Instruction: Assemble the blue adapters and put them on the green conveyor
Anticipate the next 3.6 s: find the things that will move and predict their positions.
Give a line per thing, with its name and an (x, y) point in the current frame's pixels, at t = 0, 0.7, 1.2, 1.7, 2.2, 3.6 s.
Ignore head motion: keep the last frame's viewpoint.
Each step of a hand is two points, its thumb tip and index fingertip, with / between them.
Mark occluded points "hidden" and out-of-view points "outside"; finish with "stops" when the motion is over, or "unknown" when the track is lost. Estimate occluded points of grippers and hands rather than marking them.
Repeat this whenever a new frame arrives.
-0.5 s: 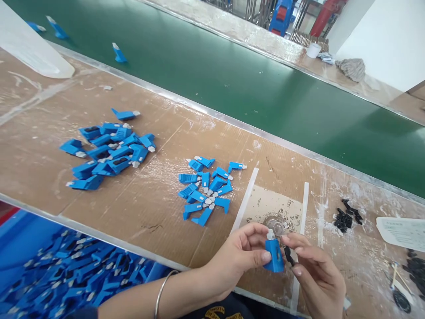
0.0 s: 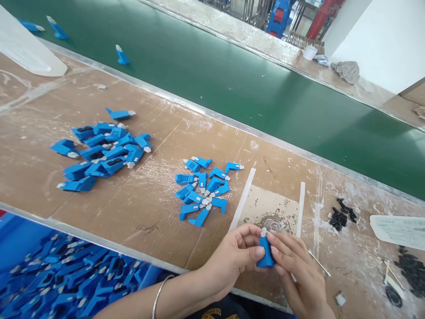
blue adapter with white tip: (265, 251) (199, 170) (172, 138) stops
blue adapter with white tip: (233, 167) (233, 167) (238, 169) (252, 222) (251, 239) (257, 239)
small black plastic insert: hidden hidden hidden hidden (306, 224) (278, 229)
left hand: (269, 251)/(264, 240) (137, 161)/(104, 140) (233, 171)/(236, 170) (259, 215)/(262, 217) (258, 234)/(261, 233) (259, 238)/(261, 229)
right hand: (278, 264)/(267, 255) (344, 203)/(342, 203) (328, 220)/(320, 212) (322, 242)/(305, 220) (309, 235)/(304, 230) (282, 236)/(276, 226)

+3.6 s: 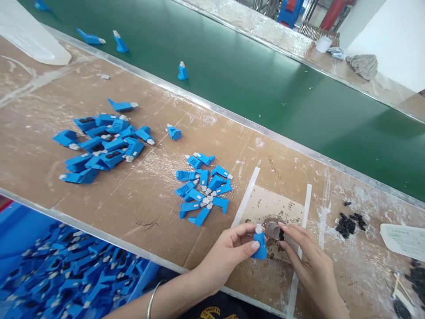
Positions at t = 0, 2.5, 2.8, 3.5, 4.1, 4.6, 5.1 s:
blue adapter with white tip: (183, 72) (221, 84) (234, 85) (255, 249) (255, 247) (265, 254) (269, 260)
small black plastic insert: hidden hidden (343, 215) (283, 235) (282, 237) (283, 260) (281, 263)
left hand: (262, 243)/(264, 232) (223, 88)/(218, 79) (243, 90)/(240, 94) (256, 249)/(262, 243) (259, 249)/(262, 240) (267, 264)/(271, 245) (274, 271)/(280, 253)

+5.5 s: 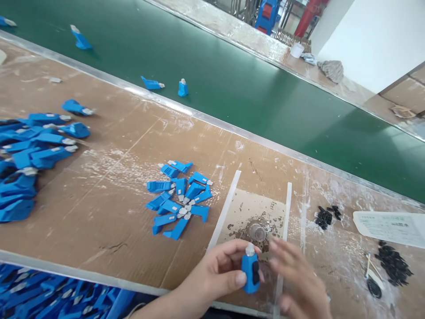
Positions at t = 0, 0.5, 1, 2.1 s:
blue adapter with white tip: (250, 270) (93, 143) (79, 141) (79, 141)
blue adapter with white tip: (183, 88) (183, 88) (196, 90) (232, 259)
left hand: (245, 273)/(256, 250) (111, 148)/(107, 137) (198, 103)/(192, 91) (237, 267)/(244, 243)
right hand: (284, 282)/(277, 252) (323, 207)/(318, 208) unknown

